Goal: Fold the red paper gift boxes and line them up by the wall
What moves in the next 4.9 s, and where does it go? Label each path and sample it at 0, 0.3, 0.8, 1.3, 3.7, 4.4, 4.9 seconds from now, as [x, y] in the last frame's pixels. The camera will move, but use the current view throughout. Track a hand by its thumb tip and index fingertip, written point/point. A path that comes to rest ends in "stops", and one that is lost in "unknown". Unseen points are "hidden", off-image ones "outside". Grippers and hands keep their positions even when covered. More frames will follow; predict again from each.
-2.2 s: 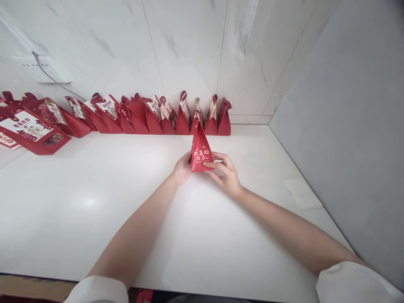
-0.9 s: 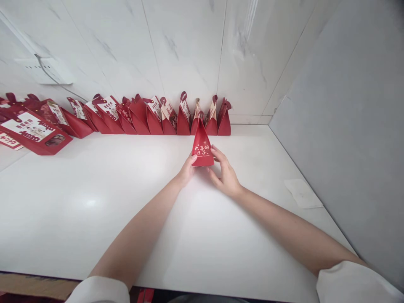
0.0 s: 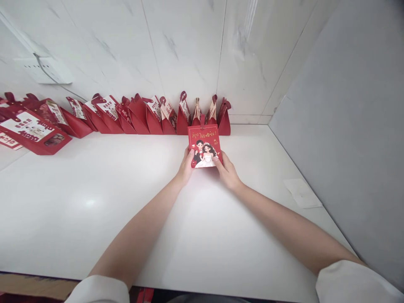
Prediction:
red gift box with wedding couple picture: [205, 146] [203, 146] [208, 154] [208, 154] [78, 179] hidden hidden
left hand: [194, 149]/[198, 144] [191, 149]/[200, 148] [192, 149]/[205, 152] [191, 148]/[205, 152] unknown
right hand: [216, 158]/[216, 146] [216, 160]/[216, 148] [218, 161]/[219, 147] [218, 158]/[219, 148] [104, 171]/[98, 165] unknown

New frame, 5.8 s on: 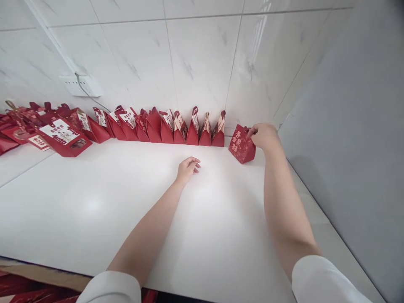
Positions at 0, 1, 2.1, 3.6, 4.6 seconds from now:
red floral gift box with gold characters: [242, 145] [213, 167] [217, 170] [218, 175] [216, 185]
left hand: [195, 164]/[199, 163] [208, 168]/[206, 162] [210, 172]/[207, 164] [207, 172]/[205, 165] [214, 173]/[210, 170]
right hand: [255, 139]/[248, 137] [225, 173]/[231, 167] [241, 139]/[236, 131] [234, 156]/[231, 140] [220, 164]/[216, 164]

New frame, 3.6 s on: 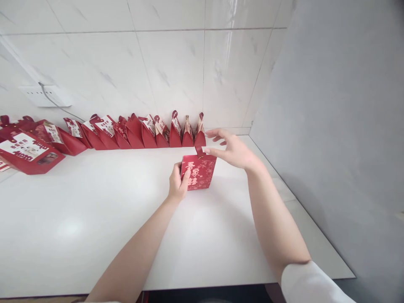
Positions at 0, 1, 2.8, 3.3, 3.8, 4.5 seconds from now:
red floral gift box with gold characters: [198, 172] [196, 181] [203, 175] [197, 164] [191, 155] [192, 154]
left hand: [189, 171]/[187, 165] [194, 170]/[191, 169] [199, 190]/[195, 169] [186, 167]/[189, 162] [179, 159]/[184, 159] [182, 159]/[185, 155]
right hand: [208, 152]/[205, 138] [196, 160]/[193, 161] [217, 164]/[215, 158] [203, 166]/[201, 164] [202, 162]/[198, 158] [206, 157]/[200, 155]

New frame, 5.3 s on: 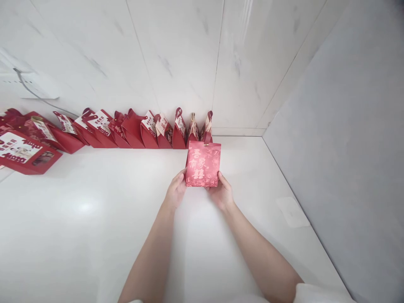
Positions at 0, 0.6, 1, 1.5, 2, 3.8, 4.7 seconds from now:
red floral gift box with gold characters: [203, 164] [201, 163] [200, 165] [200, 164] [200, 163] [194, 171] [196, 169]
left hand: [183, 174]/[190, 168] [191, 176]/[191, 164] [188, 180]/[189, 167] stops
right hand: [218, 171]/[213, 168] [216, 172]/[211, 167] [210, 180]/[210, 168] [211, 178]/[210, 167] [212, 175]/[210, 166] [200, 186]/[201, 168] [207, 179]/[198, 177]

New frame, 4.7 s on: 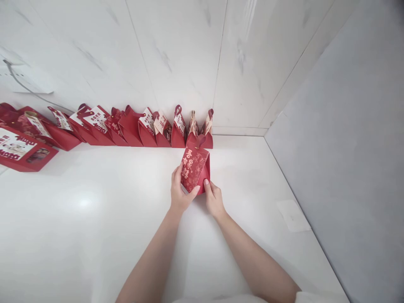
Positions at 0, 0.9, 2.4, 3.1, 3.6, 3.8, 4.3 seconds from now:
left hand: [199, 185]/[183, 164] [195, 184]/[196, 165] [179, 172]/[186, 167] [179, 173]/[186, 166] [175, 171]/[195, 172] [175, 174]/[191, 170] [181, 177]/[191, 172]
right hand: [206, 180]/[197, 178] [210, 178]/[209, 164] [208, 178]/[204, 166] [208, 178]/[204, 165] [219, 175]/[210, 164] [211, 177]/[205, 166] [210, 177]/[205, 167]

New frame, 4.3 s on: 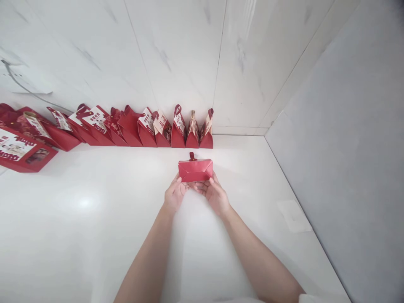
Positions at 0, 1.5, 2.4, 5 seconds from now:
red floral gift box with gold characters: [196, 170] [198, 170] [199, 171] [185, 165]
left hand: [181, 178]/[191, 172] [182, 177]/[191, 170] [186, 175]/[180, 167] [299, 240]/[314, 234]
right hand: [210, 177]/[205, 167] [208, 176]/[206, 169] [211, 178]/[211, 169] [200, 198]/[204, 182]

